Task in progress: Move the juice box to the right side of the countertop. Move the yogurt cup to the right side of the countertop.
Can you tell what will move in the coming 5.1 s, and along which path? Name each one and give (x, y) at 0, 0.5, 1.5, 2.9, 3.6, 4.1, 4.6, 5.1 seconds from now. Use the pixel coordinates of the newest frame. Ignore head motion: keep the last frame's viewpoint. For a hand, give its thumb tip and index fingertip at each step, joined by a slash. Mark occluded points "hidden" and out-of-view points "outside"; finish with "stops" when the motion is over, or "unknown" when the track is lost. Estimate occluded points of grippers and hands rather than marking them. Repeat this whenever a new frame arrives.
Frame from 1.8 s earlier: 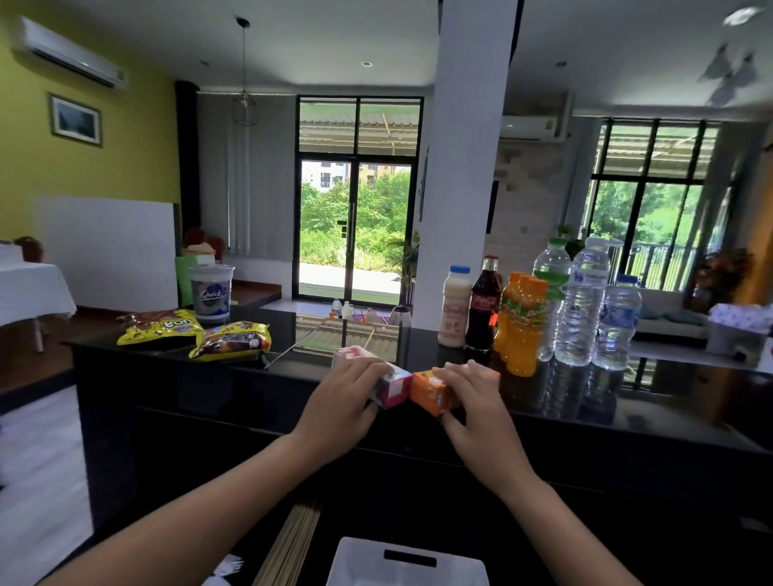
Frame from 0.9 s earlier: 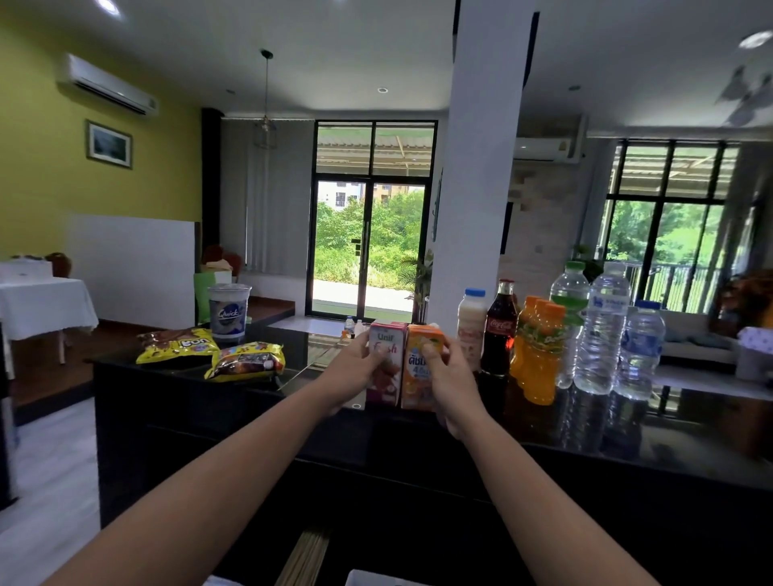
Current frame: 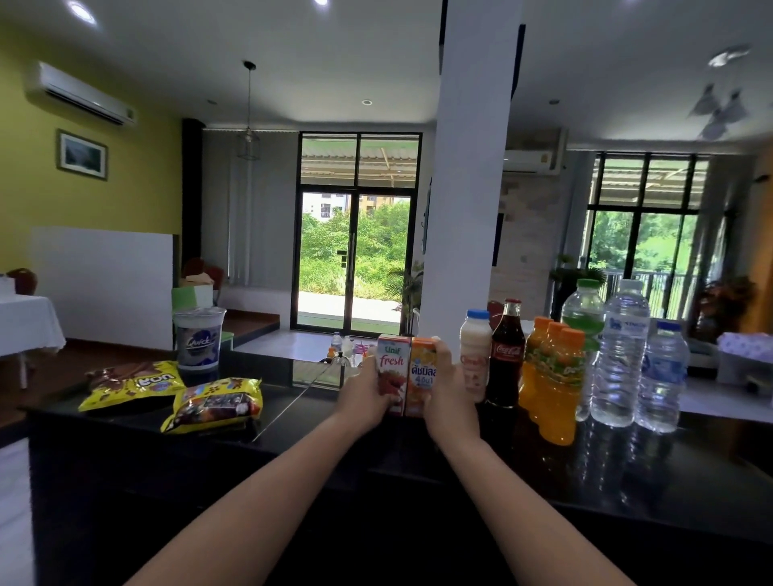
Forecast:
pink Unif juice box: (393, 375) (408, 362) (413, 360) stops
orange drink carton: (422, 377) (434, 364) (440, 363) hidden (443, 364) stops
white and blue Quick cup: (199, 338) (199, 338) (199, 338) (194, 336) (219, 325) (332, 372) (360, 362) (371, 360)
left hand: (395, 398)/(387, 370) (406, 384)/(402, 362) (407, 380)/(403, 344) (168, 325)/(173, 297) (209, 308)/(201, 302) (320, 344)/(313, 338) (347, 337)/(345, 333) (355, 337)/(357, 329)
right hand: (424, 393)/(433, 337) (414, 356)/(427, 353) (443, 379)/(457, 333) (201, 323)/(213, 293) (226, 316)/(238, 297) (330, 353)/(347, 340) (357, 341)/(370, 331) (371, 342)/(379, 334)

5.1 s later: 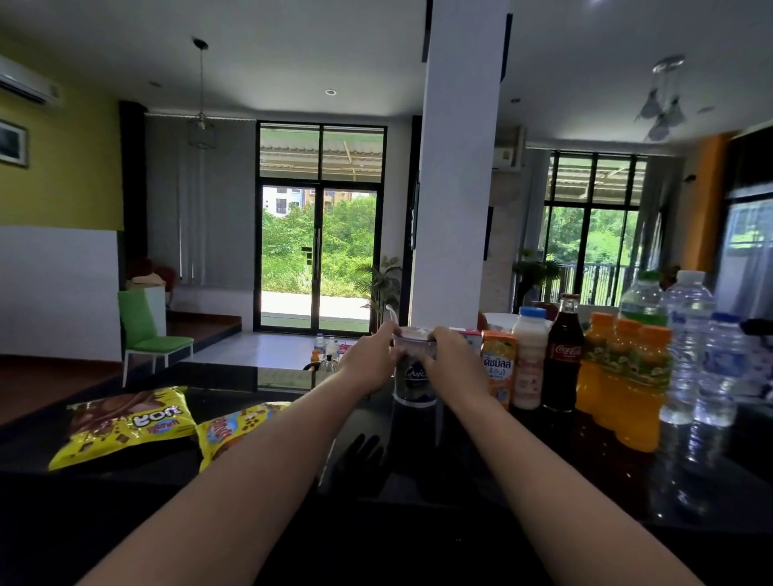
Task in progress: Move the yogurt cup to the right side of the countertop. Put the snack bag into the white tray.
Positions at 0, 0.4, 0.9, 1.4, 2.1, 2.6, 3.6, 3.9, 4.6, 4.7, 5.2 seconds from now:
yellow and brown chocolate snack bag: (126, 424) (126, 424) (137, 423) (134, 537) outside outside outside stops
yellow snack bag with dark picture: (239, 431) (239, 431) (245, 436) (274, 494) outside outside outside stops
left hand: (402, 344)/(400, 334) (313, 363)/(305, 339) (142, 450)/(137, 404) (151, 583)/(142, 506) outside outside outside outside outside outside outside
right hand: (421, 348)/(426, 339) (377, 361)/(385, 338) (186, 490)/(241, 413) (237, 538)/(280, 450) outside outside outside outside outside outside outside

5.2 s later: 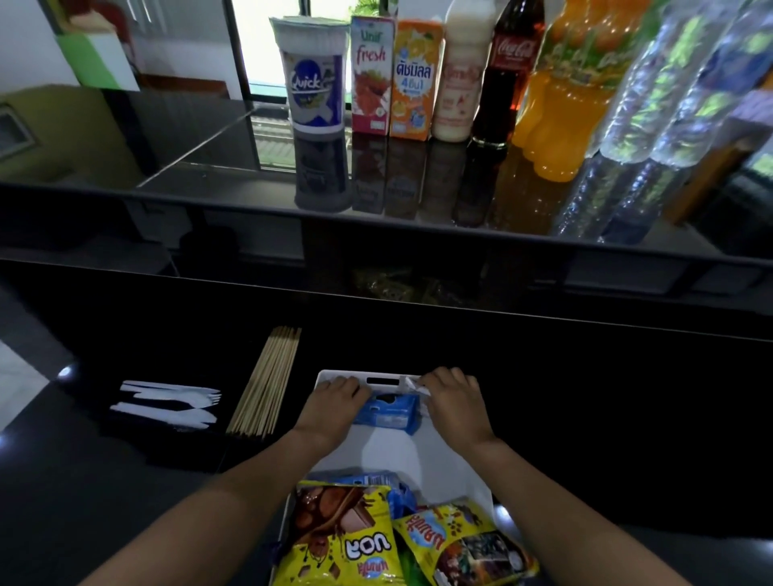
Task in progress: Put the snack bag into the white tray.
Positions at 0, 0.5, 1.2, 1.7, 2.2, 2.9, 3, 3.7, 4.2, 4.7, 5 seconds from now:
yellow and brown chocolate snack bag: (341, 534) (341, 534) (341, 534) (341, 534) (341, 534) (341, 534) (341, 534) (341, 534) (360, 548) (375, 528) (355, 493)
yellow snack bag with dark picture: (465, 546) (465, 546) (465, 546) (465, 546) (465, 546) (465, 546) (465, 546) (465, 546) (402, 535) (446, 497) (454, 476)
small white snack packet: (417, 387) (417, 386) (439, 402) stops
blue cookie pack: (380, 487) (380, 487) (381, 507) (377, 508) (382, 516) (379, 502) (382, 481) (390, 484) outside stops
slim red snack pack: hidden hidden (409, 537) (389, 544) (411, 544) (407, 462) (415, 453) (418, 451) (433, 512) stops
left hand: (334, 446)/(357, 411) (347, 419)/(370, 392) (369, 505)/(372, 454) (363, 475)/(359, 467) (362, 520)/(363, 456) (344, 474)/(369, 428) (341, 462)/(370, 418) (332, 492)/(361, 441) (336, 531)/(358, 497) (347, 523)/(355, 488) (339, 467)/(346, 447)
right hand: (437, 415)/(425, 393) (432, 407)/(424, 385) (411, 525)/(424, 497) (408, 515)/(426, 487) (416, 523)/(429, 491) (447, 442)/(436, 419) (450, 438)/(438, 411) (449, 471)/(441, 435) (395, 545)/(395, 491) (447, 469)/(434, 444) (478, 456)/(470, 444)

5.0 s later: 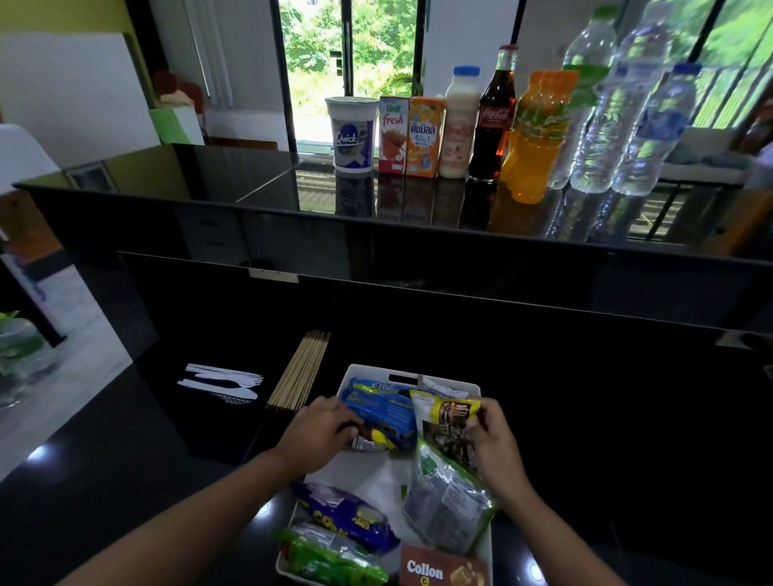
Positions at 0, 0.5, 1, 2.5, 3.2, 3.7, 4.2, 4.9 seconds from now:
yellow and brown chocolate snack bag: (367, 436) (376, 433) (383, 432) (377, 426) (379, 426) (365, 446) (364, 471) (364, 471)
yellow snack bag with dark picture: (446, 425) (460, 448) (446, 450) (431, 435) (428, 432) (430, 436) (444, 427) (444, 427)
purple snack bag: (347, 515) (347, 515) (347, 515) (347, 515) (347, 515) (347, 515) (360, 532) (375, 513)
green snack bag with clear back: (447, 500) (447, 500) (447, 500) (447, 500) (447, 500) (447, 500) (398, 504) (446, 528)
left hand: (356, 425)/(362, 414) (368, 429)/(376, 409) (370, 407)/(360, 412) (358, 444)/(376, 393) (364, 443)/(379, 382) (360, 464)/(369, 408) (334, 524)/(360, 491) (354, 459)/(376, 457)
right hand: (470, 420)/(462, 410) (478, 446)/(470, 431) (476, 456)/(468, 450) (455, 437)/(444, 398) (440, 441)/(444, 392) (415, 454)/(429, 410) (403, 504)/(410, 458) (448, 487)/(450, 456)

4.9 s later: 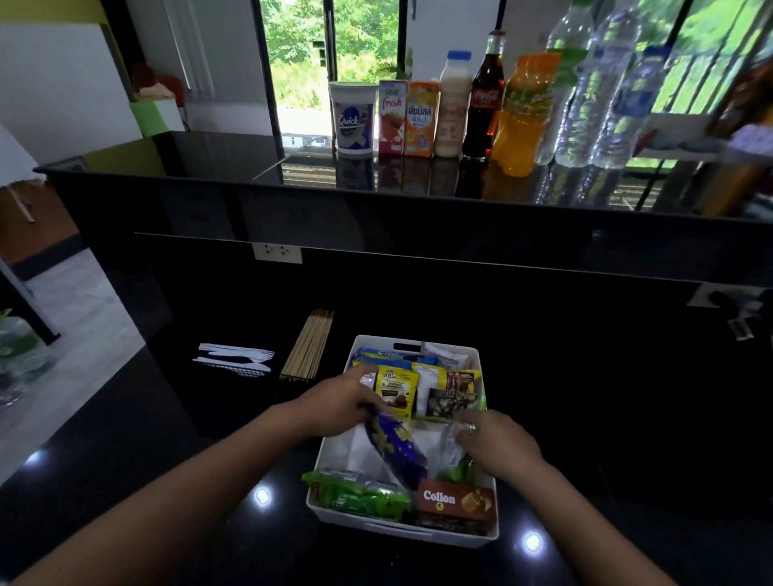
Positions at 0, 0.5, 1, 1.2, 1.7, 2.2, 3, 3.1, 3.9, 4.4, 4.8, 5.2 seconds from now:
purple snack bag: (395, 446) (376, 449) (356, 429) (356, 430) (365, 425) (371, 429) (382, 410) (385, 409) (378, 421) (389, 393) stops
green snack bag with clear back: (458, 452) (437, 447) (445, 422) (445, 421) (442, 418) (446, 406) (445, 415) (444, 411) (440, 412) (440, 403) (453, 423) (447, 413)
left hand: (371, 409)/(390, 407) (382, 408)/(368, 411) (352, 402)/(392, 349) (371, 410)/(398, 348) (374, 395)/(407, 373) (366, 405)/(369, 386) (371, 390)/(387, 367) (371, 401)/(389, 378) (360, 456)/(409, 390) (351, 429)/(402, 381) (356, 419)/(391, 366) (360, 431)/(386, 365)
right hand: (455, 429)/(455, 405) (460, 430)/(447, 410) (453, 404)/(470, 410) (452, 398)/(468, 406) (448, 396)/(462, 397) (451, 390)/(470, 397) (451, 398)/(468, 403) (450, 395)/(469, 404) (445, 419)/(450, 371) (438, 399)/(448, 376) (446, 369)/(469, 391) (462, 389)/(444, 372)

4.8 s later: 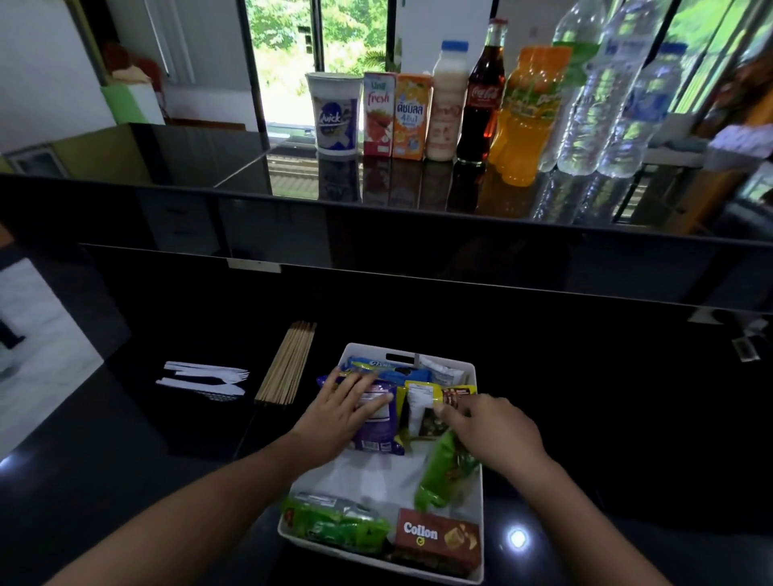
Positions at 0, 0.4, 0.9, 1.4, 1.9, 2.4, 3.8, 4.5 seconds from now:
green snack bag with clear back: (446, 469) (438, 457) (431, 450) (420, 432) (424, 429) (422, 448) (445, 442) (445, 442)
green snack bag: (336, 523) (336, 523) (336, 523) (336, 523) (336, 523) (336, 523) (376, 453) (371, 464)
brown Collon box: (436, 540) (436, 540) (436, 540) (436, 540) (436, 540) (436, 540) (429, 464) (429, 474)
left hand: (337, 452)/(377, 392) (342, 467)/(370, 392) (337, 459)/(383, 394) (344, 455)/(384, 390) (355, 435)/(393, 389) (347, 454)/(377, 388) (354, 451)/(369, 403) (359, 475)/(366, 407)
right hand: (437, 406)/(463, 429) (455, 425)/(435, 405) (454, 435)/(438, 389) (440, 444)/(410, 390) (437, 457)/(422, 392) (421, 448)/(426, 387) (444, 474)/(438, 435) (423, 496)/(430, 438)

